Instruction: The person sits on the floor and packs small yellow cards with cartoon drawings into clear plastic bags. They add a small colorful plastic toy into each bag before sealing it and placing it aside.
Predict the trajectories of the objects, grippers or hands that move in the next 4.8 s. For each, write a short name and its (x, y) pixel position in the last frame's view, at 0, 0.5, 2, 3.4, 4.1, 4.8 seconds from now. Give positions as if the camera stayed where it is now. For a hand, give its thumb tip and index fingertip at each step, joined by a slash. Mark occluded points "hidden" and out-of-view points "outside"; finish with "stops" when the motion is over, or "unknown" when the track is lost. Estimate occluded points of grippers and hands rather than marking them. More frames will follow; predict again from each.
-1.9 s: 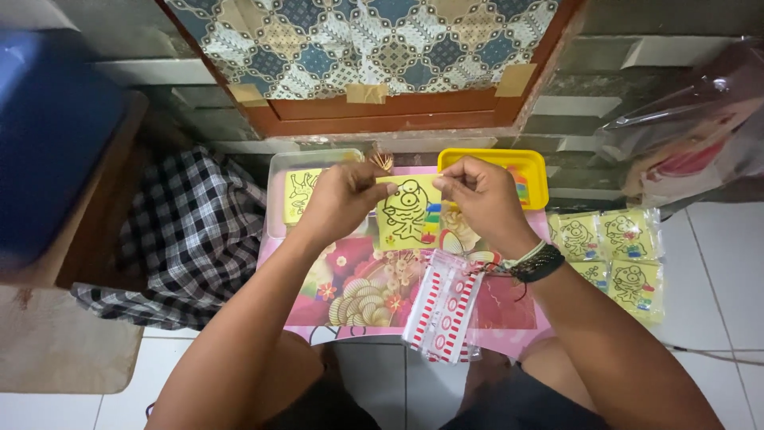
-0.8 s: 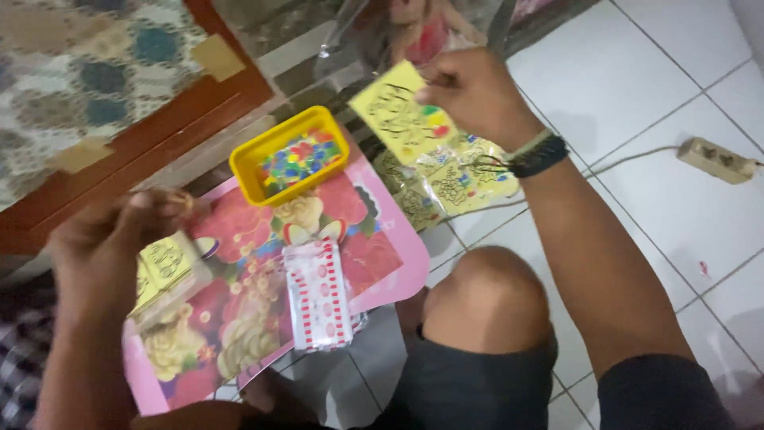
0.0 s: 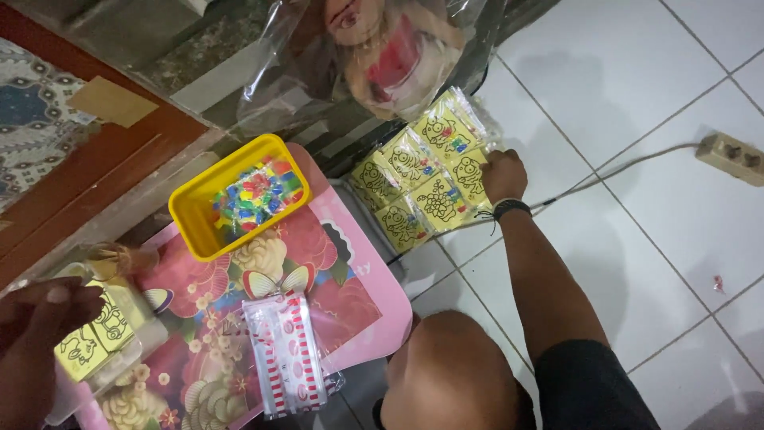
bagged yellow cartoon character card: (474, 179) (430, 156) stops
small clear plastic bag: hidden hidden (300, 298) (172, 309) (72, 362) (30, 364)
red and white striped pack of bags: (285, 355) (285, 355) (283, 322) (267, 309) stops
left hand: (58, 296)/(75, 291) (67, 307)/(80, 299) (286, 345)/(295, 315) (158, 328)/(97, 293) (35, 374)/(52, 351) (24, 355)/(39, 342)
right hand: (486, 166)/(488, 161) (485, 161)/(495, 143) (268, 258)/(270, 257) (125, 260)/(127, 260) (48, 326)/(44, 325) outside

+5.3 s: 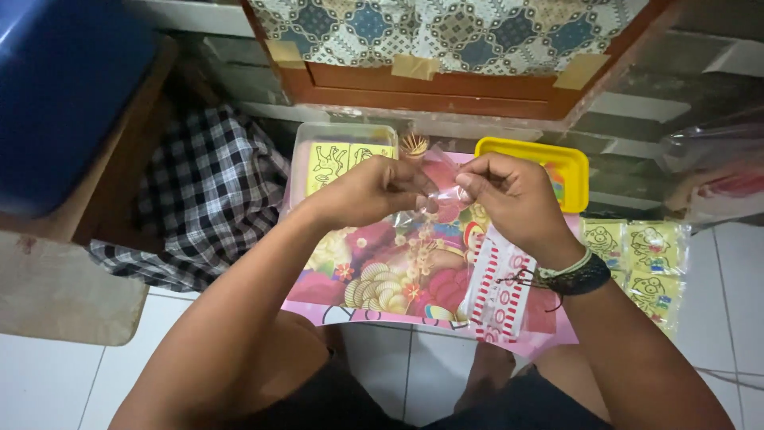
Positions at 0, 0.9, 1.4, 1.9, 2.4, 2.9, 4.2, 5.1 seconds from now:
yellow card with car drawing: (371, 160) (371, 160) (371, 160) (371, 160) (371, 160) (372, 177) (522, 125) (483, 153)
small clear plastic bag: (436, 210) (429, 190) (433, 198) (415, 202) (323, 176) (275, 187) (376, 166) (413, 177)
left hand: (417, 206)/(433, 196) (420, 171)/(426, 169) (429, 208)/(435, 155) (411, 205)/(443, 161) (330, 178)/(334, 171) (275, 185)/(283, 182) (368, 174)/(374, 164) (414, 189)/(415, 175)
right hand: (464, 181)/(457, 182) (482, 166)/(446, 165) (460, 214)/(456, 201) (434, 205)/(430, 198) (395, 180)/(395, 177) (377, 201)/(372, 180) (564, 147)/(589, 109) (524, 158)/(527, 162)

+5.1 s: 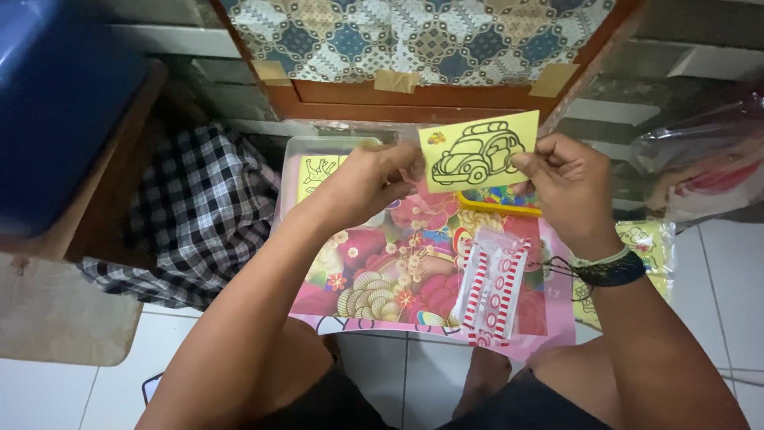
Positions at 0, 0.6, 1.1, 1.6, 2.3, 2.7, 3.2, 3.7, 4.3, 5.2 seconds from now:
yellow card with car drawing: (480, 152) (458, 174) (431, 203) (448, 186) (411, 210) (406, 227) (432, 159) (437, 152) (411, 142) (407, 138)
small clear plastic bag: (412, 177) (409, 193) (423, 212) (417, 221) (415, 206) (414, 217) (450, 153) (456, 150) (432, 138) (429, 132)
small multicolored plastic strip: hidden hidden hidden hidden hidden hidden hidden hidden (524, 186) (571, 129)
left hand: (413, 188)/(413, 175) (408, 193)/(423, 146) (429, 207)/(445, 161) (415, 214)/(430, 175) (429, 209)/(431, 162) (432, 210)/(436, 160) (421, 174)/(414, 149) (420, 161)/(424, 133) (387, 153)/(393, 128) (386, 145)/(387, 124)
right hand: (520, 157)/(523, 160) (501, 170)/(507, 174) (463, 198)/(465, 201) (486, 177)/(499, 171) (447, 199)/(440, 185) (445, 213)/(440, 196) (490, 165)/(486, 163) (488, 163)/(487, 168) (523, 190)/(520, 183) (565, 135)/(565, 121)

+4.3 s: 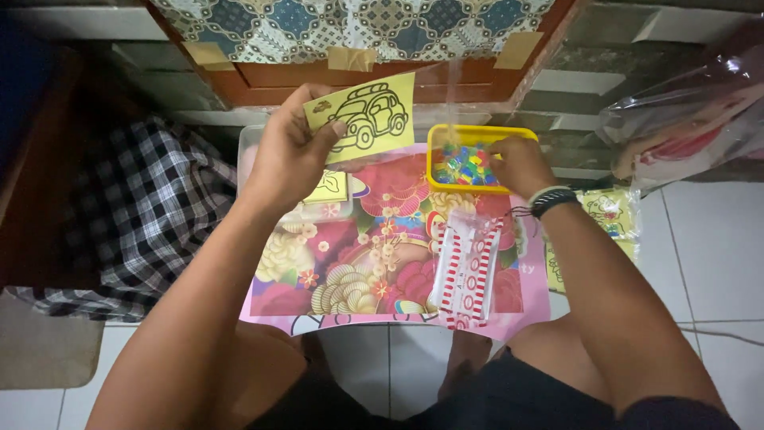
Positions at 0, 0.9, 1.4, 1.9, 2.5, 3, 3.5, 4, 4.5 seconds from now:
yellow card with car drawing: (362, 118) (362, 113) (379, 120) (385, 120) (396, 154) (404, 164) (386, 148) (391, 153) (399, 154)
small clear plastic bag: (388, 112) (383, 106) (402, 115) (408, 115) (410, 153) (415, 162) (399, 148) (400, 153) (405, 154)
small multicolored plastic strip: (492, 156) (532, 93) (474, 145) (496, 125) (440, 154) (422, 167) (399, 159) (391, 172) (385, 174)
left hand: (341, 132)/(345, 104) (338, 124)/(337, 100) (354, 131)/(359, 107) (356, 129)/(363, 104) (378, 161)/(383, 140) (380, 170)/(384, 153) (385, 160)/(376, 147) (382, 165)/(384, 154) (375, 149)/(386, 149)
right hand: (491, 161)/(488, 154) (527, 100)/(526, 86) (462, 147)/(461, 143) (498, 114)/(493, 111) (453, 154)/(449, 138) (453, 162)/(452, 150) (441, 152)/(430, 139) (401, 212)/(395, 159) (406, 205)/(400, 159)

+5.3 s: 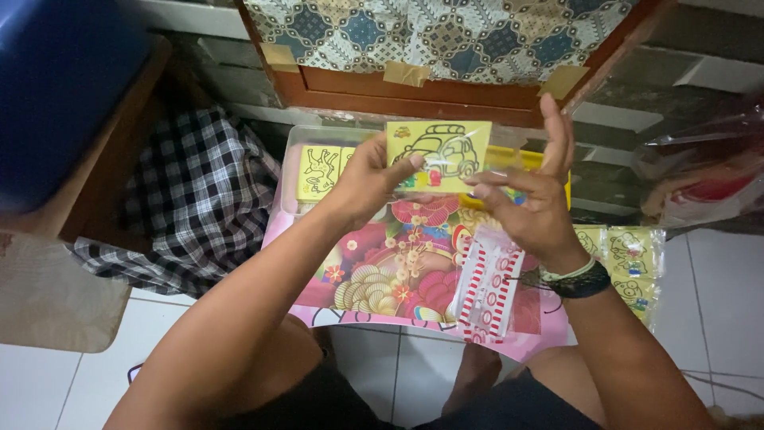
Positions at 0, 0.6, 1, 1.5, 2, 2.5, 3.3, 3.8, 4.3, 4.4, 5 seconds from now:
yellow card with car drawing: (437, 156) (370, 89) (357, 96) (355, 91) (364, 90) (375, 102) (450, 159) (458, 173) (445, 153) (441, 150) (428, 132)
small clear plastic bag: (450, 158) (392, 87) (377, 95) (374, 90) (385, 90) (396, 104) (462, 162) (466, 175) (459, 155) (460, 153) (449, 131)
small multicolored plastic strip: (419, 180) (362, 120) (343, 128) (340, 122) (351, 123) (362, 132) (431, 179) (437, 191) (428, 175) (425, 172) (416, 160)
thin wooden stick: hidden hidden hidden hidden hidden (529, 108) (504, 173) (463, 184) (444, 181) (440, 180) (419, 176)
left hand: (420, 161)/(428, 145) (355, 101)/(358, 82) (337, 107)/(342, 86) (333, 101)/(339, 81) (343, 101)/(348, 82) (354, 107)/(358, 86) (435, 158)/(433, 150) (440, 175)/(441, 166) (438, 159)/(435, 149) (438, 157)/(431, 145) (424, 138)/(412, 130)
right hand: (476, 190)/(471, 179) (483, 159)/(478, 149) (420, 137)/(424, 133) (397, 141)/(397, 128) (395, 137)/(391, 110) (547, 123)/(541, 112) (507, 184)/(505, 172) (469, 179)/(474, 179) (501, 162)/(520, 141) (512, 156)/(550, 122) (478, 180)/(487, 153)

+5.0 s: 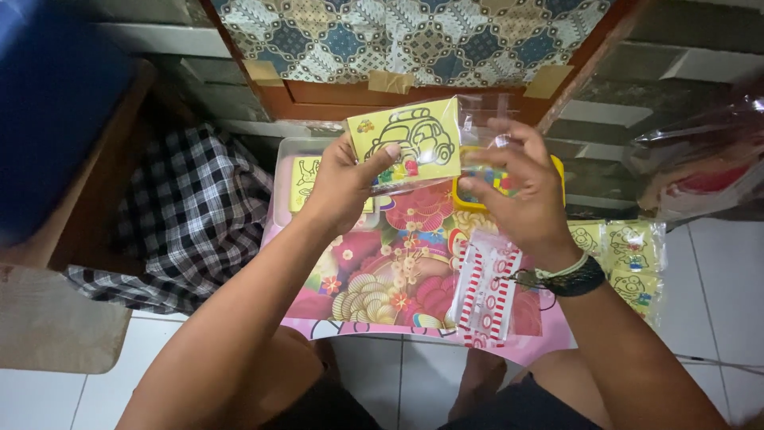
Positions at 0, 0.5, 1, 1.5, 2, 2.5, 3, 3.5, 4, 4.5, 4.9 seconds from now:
yellow card with car drawing: (405, 143) (391, 133) (442, 187) (423, 201) (423, 211) (422, 210) (432, 206) (434, 208) (428, 197) (426, 198) (430, 204)
small clear plastic bag: (425, 141) (410, 127) (443, 185) (424, 199) (424, 207) (423, 207) (433, 202) (435, 199) (432, 181) (426, 198) (430, 204)
small multicolored plastic strip: (396, 171) (385, 169) (458, 214) (440, 227) (444, 230) (439, 227) (451, 224) (453, 229) (452, 217) (447, 211) (452, 220)
left hand: (401, 150)/(390, 142) (387, 139)/(375, 129) (416, 171)/(407, 140) (406, 160)/(412, 168) (423, 176)/(424, 166) (420, 165)/(424, 164) (416, 176)/(404, 103) (424, 190)/(440, 173) (417, 183)/(426, 155) (411, 187)/(416, 175) (412, 185)/(416, 176)
right hand: (458, 185)/(464, 159) (493, 160)/(502, 134) (487, 166)/(488, 167) (465, 181)/(451, 181) (455, 193)/(451, 186) (457, 188)/(452, 188) (472, 172)/(468, 166) (473, 173)/(468, 166) (457, 189)/(459, 157) (453, 195)/(453, 180) (465, 185)/(466, 184)

